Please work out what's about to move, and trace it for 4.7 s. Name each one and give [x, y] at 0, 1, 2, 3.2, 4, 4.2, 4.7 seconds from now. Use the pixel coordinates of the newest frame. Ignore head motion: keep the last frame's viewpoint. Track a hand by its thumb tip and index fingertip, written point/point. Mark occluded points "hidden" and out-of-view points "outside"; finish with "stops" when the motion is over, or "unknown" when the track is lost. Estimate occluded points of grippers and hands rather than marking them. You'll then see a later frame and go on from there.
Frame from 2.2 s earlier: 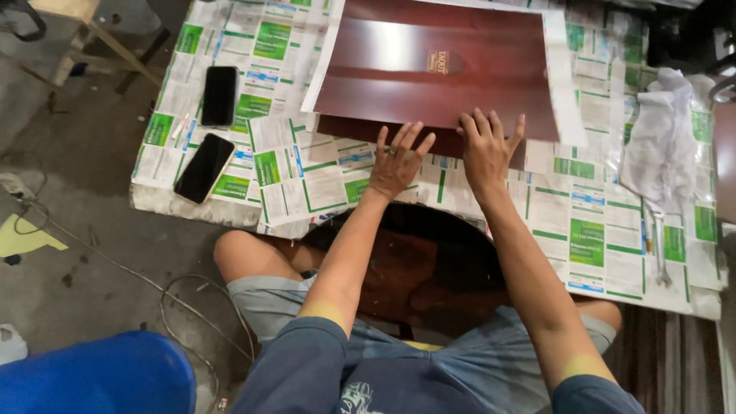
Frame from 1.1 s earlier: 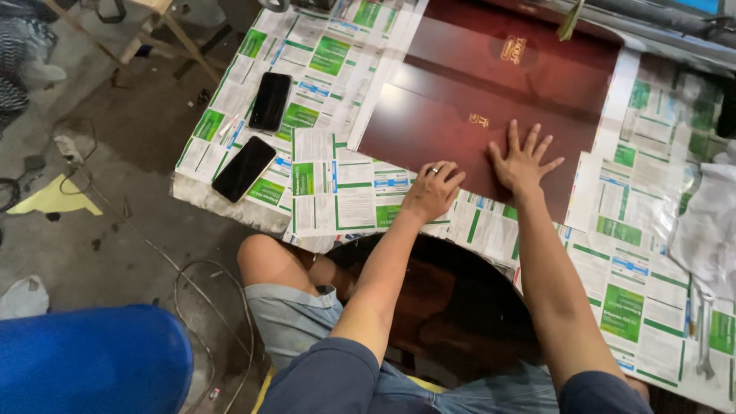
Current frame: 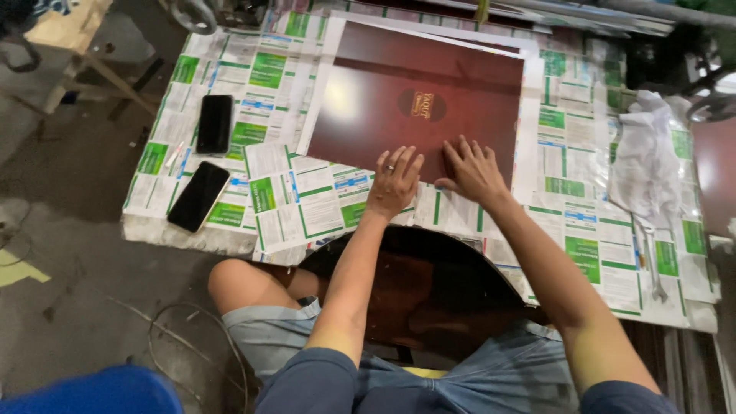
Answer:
maroon printed sheet with gold logo: [419, 105] [433, 89] [442, 43] hidden outside stops
maroon printed sheet with gold logo: hidden [430, 135] [430, 135] [436, 122] [430, 97] [427, 103] [433, 101]
left hand: [416, 177]/[420, 155] [421, 192]/[423, 166] [424, 188]/[421, 168] [414, 194]/[413, 176] [419, 189]/[416, 178] [415, 193]/[412, 185] [411, 195]/[413, 182]
right hand: [437, 178]/[445, 143] [461, 149]/[457, 135] [438, 140]/[456, 110] [424, 190]/[430, 167] [446, 177]/[438, 149] [439, 177]/[437, 152] [439, 172]/[439, 154]

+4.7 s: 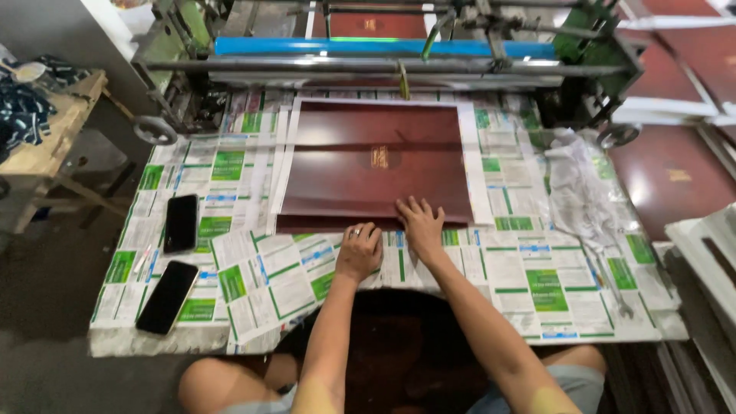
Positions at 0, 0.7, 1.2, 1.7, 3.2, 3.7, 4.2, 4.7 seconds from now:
maroon printed sheet with gold logo: [378, 158] [382, 134] [378, 110] [376, 105] hidden hidden hidden hidden
maroon printed sheet with gold logo: hidden [355, 187] [355, 187] [360, 179] [369, 149] [371, 141] [378, 111] [377, 106]
maroon printed sheet with gold logo: hidden hidden hidden hidden [370, 216] [370, 216] [370, 216] [375, 177]
right hand: [402, 218]/[399, 201] [392, 213]/[402, 186] [388, 202]/[401, 174] [390, 238]/[391, 204] [415, 206]/[401, 188] [387, 219]/[396, 192] [387, 192]/[401, 164] [380, 251]/[383, 210]

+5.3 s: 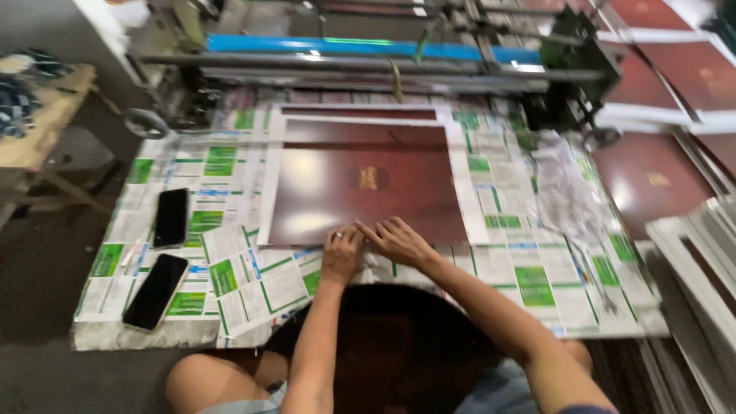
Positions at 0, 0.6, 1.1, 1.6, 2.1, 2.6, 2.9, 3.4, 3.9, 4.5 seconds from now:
maroon printed sheet with gold logo: [367, 178] [359, 160] [358, 139] [360, 108] [360, 107] hidden hidden hidden hidden hidden
maroon printed sheet with gold logo: hidden hidden [332, 192] [332, 192] [350, 184] [350, 200] [356, 209] [349, 158] [364, 134] [373, 113]
left hand: [362, 242]/[361, 229] [367, 242]/[364, 225] [365, 243]/[356, 219] [366, 245]/[359, 223] [371, 247]/[360, 231] [369, 251]/[359, 241] [362, 258]/[355, 242] [360, 280]/[361, 249] [359, 281]/[368, 247] [352, 282]/[361, 248]
right hand: [374, 242]/[357, 222] [390, 216]/[380, 200] [375, 208]/[382, 185] [373, 217]/[385, 184] [379, 249]/[384, 215] [381, 289]/[385, 239] [394, 276]/[386, 244] [385, 232]/[384, 202] [379, 214]/[391, 184] [396, 250]/[402, 221]

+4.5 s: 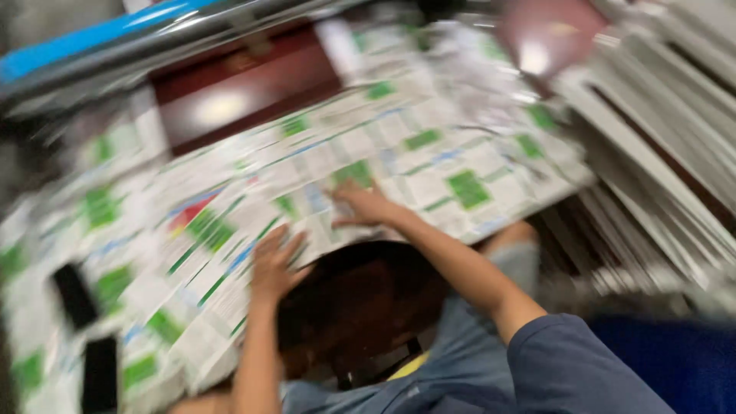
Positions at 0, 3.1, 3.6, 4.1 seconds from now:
stack of maroon printed sheets: hidden outside [483, 229] [345, 229]
left hand: [310, 269]/[302, 234] outside/[708, 134] [421, 220]/[394, 174] [252, 247]/[238, 248]
right hand: [339, 220]/[333, 187] outside unknown

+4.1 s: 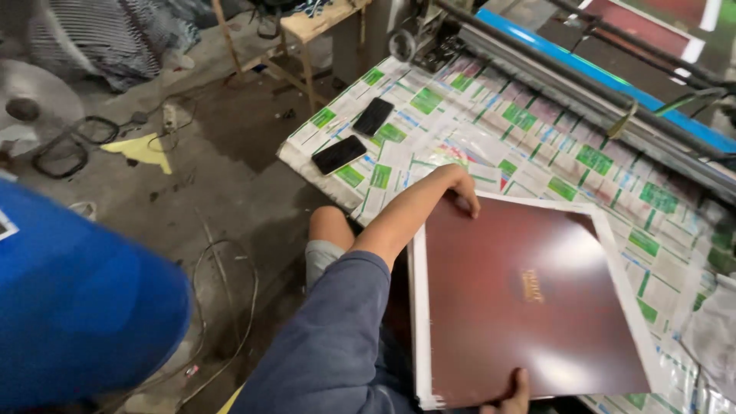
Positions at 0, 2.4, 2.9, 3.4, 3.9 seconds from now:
stack of maroon printed sheets: [530, 287] [472, 267] [493, 256] [527, 220] [530, 209]

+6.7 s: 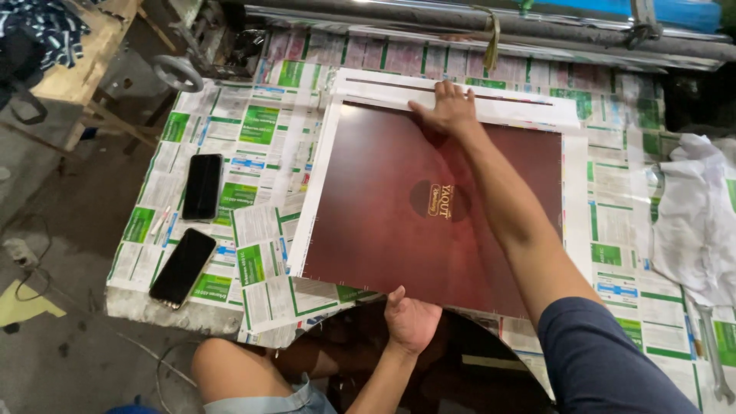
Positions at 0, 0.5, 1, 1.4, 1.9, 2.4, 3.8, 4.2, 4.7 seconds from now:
stack of maroon printed sheets: [439, 201] [441, 179] [441, 183] [440, 187] [434, 197] [419, 258] stops
maroon printed sheet with gold logo: hidden hidden hidden hidden [430, 207] [419, 221] [434, 108] hidden hidden
maroon printed sheet with gold logo: hidden hidden hidden hidden hidden [405, 271] [429, 190] [449, 194] [436, 170]
left hand: [401, 289]/[417, 255] [401, 241]/[425, 227] [408, 261]/[426, 244] [405, 267]/[426, 248] [412, 267]/[425, 277] [407, 324]/[398, 309] [401, 281]/[409, 263] [407, 274]/[418, 258] [404, 292]/[414, 264]
right hand: [411, 104]/[441, 76] [410, 87]/[434, 68] [407, 97]/[435, 67] [404, 98]/[436, 68] [423, 294]/[436, 245] [469, 271]/[444, 249] [412, 272]/[428, 222] [449, 267]/[436, 244] [434, 265]/[440, 234]

